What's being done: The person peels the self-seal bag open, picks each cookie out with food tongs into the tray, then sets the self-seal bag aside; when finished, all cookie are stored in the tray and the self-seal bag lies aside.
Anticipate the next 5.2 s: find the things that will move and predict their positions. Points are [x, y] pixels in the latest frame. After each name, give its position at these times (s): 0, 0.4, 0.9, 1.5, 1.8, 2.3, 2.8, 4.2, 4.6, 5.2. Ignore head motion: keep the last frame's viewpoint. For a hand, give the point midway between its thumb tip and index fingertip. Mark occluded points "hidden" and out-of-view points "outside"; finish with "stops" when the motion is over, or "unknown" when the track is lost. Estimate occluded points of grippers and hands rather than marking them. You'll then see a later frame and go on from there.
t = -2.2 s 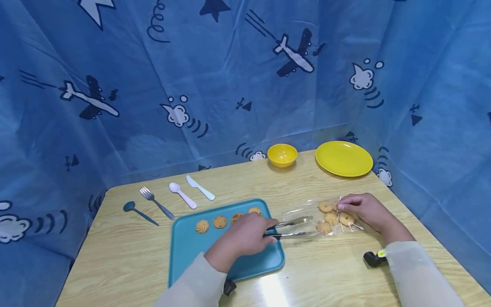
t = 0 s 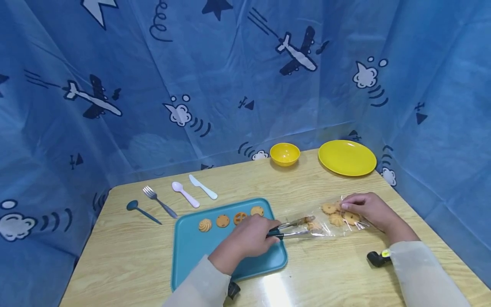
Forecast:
metal food tongs with black handles: [282, 229] [280, 227] [247, 231] [167, 244] [157, 243] [157, 244] [160, 244] [157, 245] [161, 243] [173, 233]
flower-shaped cookie: [313, 226] [313, 223] [279, 224] [201, 226] [187, 227] [189, 229] [185, 228] [187, 239] [189, 235] [189, 235]
left hand: [280, 227] [278, 225] [243, 229] [169, 244] [156, 244] [156, 245] [158, 246] [156, 246] [159, 243] [175, 232]

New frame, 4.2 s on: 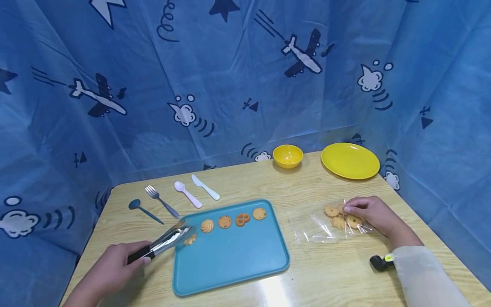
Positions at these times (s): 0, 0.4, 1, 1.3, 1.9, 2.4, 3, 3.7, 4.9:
metal food tongs with black handles: [160, 245] [163, 243] [176, 233] [229, 230] [294, 230] [312, 230] [315, 226] [304, 229] [297, 230]
ridged swirl cookie: [338, 223] [338, 223] [338, 223] [338, 223] [338, 223] [338, 223] [341, 221] [334, 224] [326, 224]
left hand: [158, 245] [162, 243] [177, 232] [224, 230] [286, 227] [303, 227] [305, 225] [297, 227] [291, 228]

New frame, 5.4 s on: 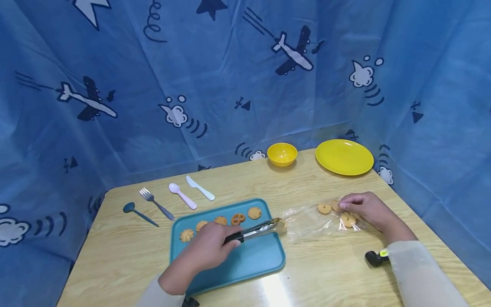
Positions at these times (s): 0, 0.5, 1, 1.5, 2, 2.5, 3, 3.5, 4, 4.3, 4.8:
metal food tongs with black handles: [247, 233] [236, 237] [224, 240] [236, 234] [232, 238] [257, 228] [290, 221] [299, 219] [298, 218] [292, 221] [294, 222]
ridged swirl cookie: [280, 225] [272, 226] [262, 226] [263, 225] [261, 230] stops
left hand: [244, 231] [231, 235] [219, 238] [230, 232] [227, 235] [252, 227] [286, 221] [294, 217] [291, 220] stops

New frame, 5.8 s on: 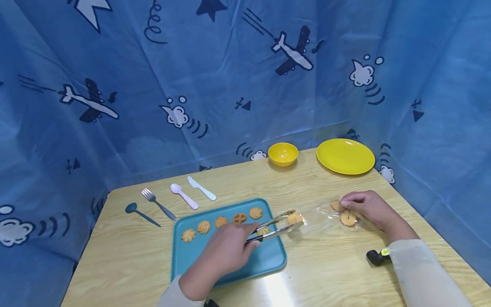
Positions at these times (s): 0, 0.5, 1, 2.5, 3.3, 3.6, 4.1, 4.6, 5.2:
metal food tongs with black handles: [265, 230] [217, 241] [216, 244] [316, 226] [323, 223] [317, 224] [313, 222] [318, 221] [297, 219]
clear self-seal bag: [325, 217] [325, 218] [325, 219] [330, 217] [337, 219] [332, 217] [330, 217] [332, 217] [328, 216]
round cookie with center hole: [295, 219] [244, 227] [242, 234] stops
round piped ring cookie: [348, 218] [348, 218] [348, 218] [348, 218] [354, 218] [349, 218] [345, 219] [346, 218] [323, 213]
left hand: [260, 230] [215, 240] [212, 244] [308, 223] [312, 226] [308, 222] [304, 224] [307, 222] [290, 219]

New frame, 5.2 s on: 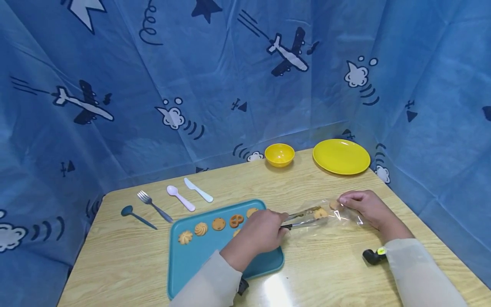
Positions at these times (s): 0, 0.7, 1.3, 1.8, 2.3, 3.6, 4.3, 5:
metal food tongs with black handles: [294, 220] [291, 222] [258, 228] [206, 240] [197, 252] [231, 239] [282, 223] [306, 217]
round piped ring cookie: [320, 213] [318, 216] [286, 218] [234, 224] [226, 236] stops
left hand: [287, 220] [284, 222] [252, 227] [199, 244] [191, 256] [224, 240] [276, 224] [299, 219]

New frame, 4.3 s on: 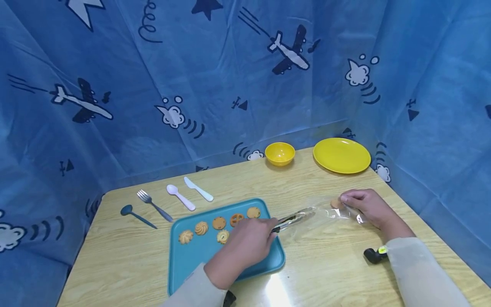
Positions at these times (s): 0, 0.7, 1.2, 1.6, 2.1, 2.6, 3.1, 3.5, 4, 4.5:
metal food tongs with black handles: [283, 223] [307, 216] [315, 214] [308, 214] [314, 213] [315, 215] [300, 216] [307, 216] [296, 215] [302, 215]
round golden cookie: [336, 203] [336, 203] [336, 205] [334, 203] [337, 203] [336, 204] [325, 208] [328, 210] [325, 210] [325, 208]
left hand: [276, 223] [300, 218] [304, 219] [299, 217] [305, 215] [304, 219] [293, 217] [295, 218] [288, 219] [294, 222]

